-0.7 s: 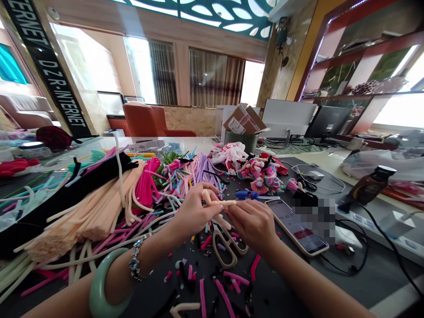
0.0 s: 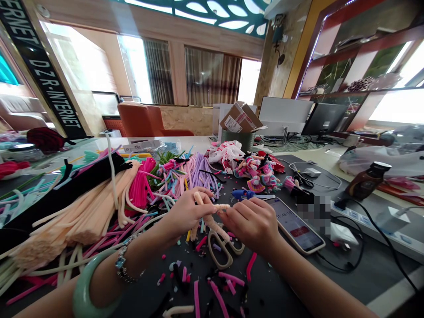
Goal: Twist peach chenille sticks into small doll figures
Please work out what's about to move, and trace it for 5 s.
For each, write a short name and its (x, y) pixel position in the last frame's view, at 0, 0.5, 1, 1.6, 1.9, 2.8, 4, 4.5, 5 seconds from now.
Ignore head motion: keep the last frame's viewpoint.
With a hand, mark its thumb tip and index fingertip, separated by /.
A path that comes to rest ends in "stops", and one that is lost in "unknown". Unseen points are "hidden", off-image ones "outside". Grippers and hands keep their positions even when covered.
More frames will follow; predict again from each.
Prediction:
peach chenille doll figure: (209, 216) (207, 217) (208, 214) (210, 208) (210, 205) (215, 190) (216, 190) (214, 194) (214, 196)
left hand: (218, 206)/(212, 213) (217, 210)/(211, 213) (217, 211)/(212, 211) (219, 207)/(215, 213) (217, 205)/(217, 211) (209, 202)/(220, 208) (212, 200)/(219, 203) (211, 207)/(219, 208) (212, 216)/(219, 220)
right hand: (223, 212)/(233, 221) (219, 218)/(219, 210) (221, 214)/(220, 215) (224, 210)/(222, 211) (226, 208)/(223, 210) (222, 206)/(223, 211) (225, 205)/(220, 208) (224, 209)/(223, 212) (224, 214)/(225, 218)

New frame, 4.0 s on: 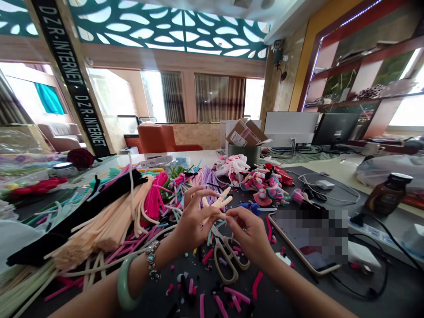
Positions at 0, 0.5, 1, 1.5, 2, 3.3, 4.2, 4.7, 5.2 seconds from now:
peach chenille doll figure: (219, 202) (217, 205) (218, 208) (219, 212) (216, 215) (213, 209) (207, 204) (198, 246) (197, 254)
left hand: (216, 211)/(222, 214) (215, 218)/(222, 219) (216, 227)/(222, 231) (219, 232)/(221, 238) (216, 225)/(220, 224) (213, 212)/(217, 206) (211, 207)/(217, 208) (204, 257)/(207, 262) (206, 260)/(202, 281)
right hand: (227, 217)/(224, 219) (227, 221)/(226, 223) (227, 225)/(228, 229) (230, 231)/(228, 231) (225, 223)/(227, 226) (222, 218)/(217, 221) (223, 218)/(222, 223) (201, 255)/(197, 241) (195, 256)/(203, 263)

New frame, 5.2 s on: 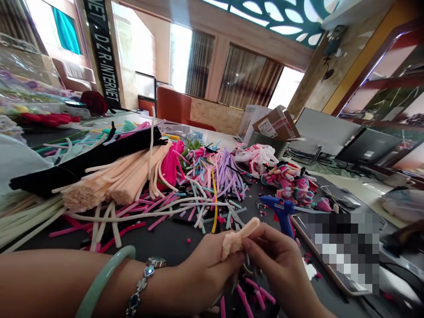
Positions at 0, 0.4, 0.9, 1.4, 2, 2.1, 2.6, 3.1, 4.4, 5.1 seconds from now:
peach chenille doll figure: (237, 239) (240, 247) (239, 257) (242, 255) (237, 253) (237, 252) (232, 249) (222, 239) (214, 270) (214, 278)
left hand: (251, 251)/(240, 272) (259, 260)/(241, 281) (260, 278)/(253, 288) (242, 249)/(244, 284) (236, 236)/(242, 271) (236, 237)/(242, 269) (233, 233)/(242, 265) (222, 216)/(230, 247) (222, 228)/(226, 264) (227, 238)/(229, 268)
right hand: (238, 242)/(244, 252) (244, 247)/(242, 254) (246, 258)/(240, 264) (249, 246)/(248, 259) (267, 230)/(259, 247) (267, 231)/(255, 243) (263, 237)/(250, 246) (260, 229)/(247, 237) (136, 168)/(139, 173) (133, 174)/(136, 179)

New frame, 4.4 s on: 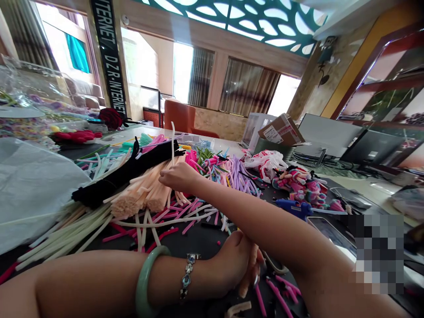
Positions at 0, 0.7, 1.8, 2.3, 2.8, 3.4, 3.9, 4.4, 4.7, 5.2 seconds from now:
peach chenille doll figure: (250, 265) (251, 273) hidden hidden hidden (255, 258) (254, 261) (248, 242) (248, 236) (249, 228)
long peach chenille stick: (173, 148) (173, 148) (170, 156) (170, 157) (165, 161) (207, 171) (223, 132) (354, 106) (331, 139) (347, 198)
left hand: (251, 228)/(260, 259) (257, 237)/(262, 263) (259, 240)/(265, 258) (251, 236)/(265, 257) (259, 239)/(262, 262) (254, 229)/(265, 256) (253, 231)/(264, 254) (246, 224)/(262, 237) (244, 222)/(260, 238) (245, 215)/(260, 228)
right hand: (167, 177)/(168, 182) (167, 183)/(167, 188) (173, 155)/(176, 150) (177, 162)/(178, 156) (171, 151)/(166, 155) (221, 160)/(220, 158) (233, 134)/(230, 137) (313, 135)/(313, 137) (307, 179)/(307, 182) (299, 210)/(299, 214)

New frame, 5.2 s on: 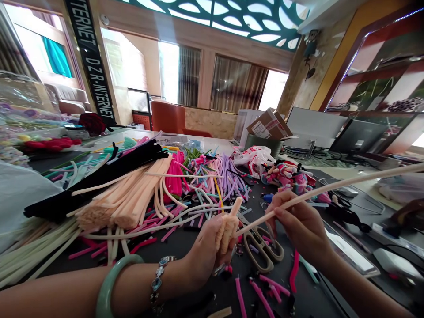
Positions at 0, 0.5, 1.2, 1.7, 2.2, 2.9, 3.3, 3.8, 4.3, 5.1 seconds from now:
peach chenille doll figure: (227, 230) (227, 228) (238, 236) (247, 250) (256, 246) (248, 241) (248, 240) (250, 240) (247, 237) (243, 228)
long peach chenille stick: (318, 192) (316, 216) (331, 234) (321, 181) (305, 251) (307, 262) (305, 266) (333, 266) (322, 275) (325, 271)
left hand: (223, 216)/(239, 229) (223, 217)/(234, 234) (241, 233)/(242, 255) (255, 267)/(251, 270) (256, 257)/(258, 256) (254, 264)/(246, 242) (255, 268)/(247, 233) (249, 255)/(237, 257) (247, 244)/(236, 252) (241, 234)/(248, 233)
right hand: (273, 208)/(274, 212) (273, 221)/(272, 224) (302, 227)/(289, 250) (280, 225)/(267, 227) (260, 238)/(263, 239) (256, 243)/(258, 242) (259, 237)/(261, 240) (266, 227)/(265, 227) (269, 232)/(276, 240) (263, 230)/(269, 232)

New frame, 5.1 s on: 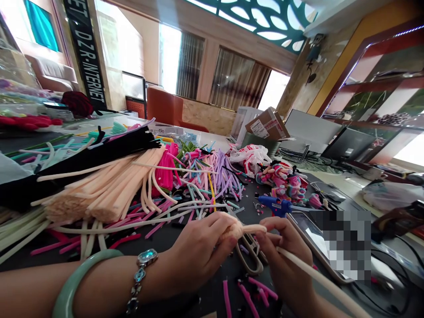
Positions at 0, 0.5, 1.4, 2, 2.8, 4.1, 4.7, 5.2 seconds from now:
long peach chenille stick: (321, 280) (330, 253) (315, 274) (303, 265) (298, 268) (287, 277) (284, 282) (285, 269)
left hand: (233, 235)/(241, 234) (236, 244)/(240, 236) (237, 248)/(235, 245) (235, 246)/(234, 240) (238, 243)/(234, 243) (234, 239)/(236, 235) (235, 237)/(235, 236) (231, 233)/(234, 229)
right hand: (258, 232)/(263, 234) (256, 233)/(254, 234) (259, 237)/(258, 239) (267, 236)/(269, 234) (269, 247)/(268, 246) (262, 238)/(256, 235) (261, 244)/(251, 235) (255, 233)/(252, 230)

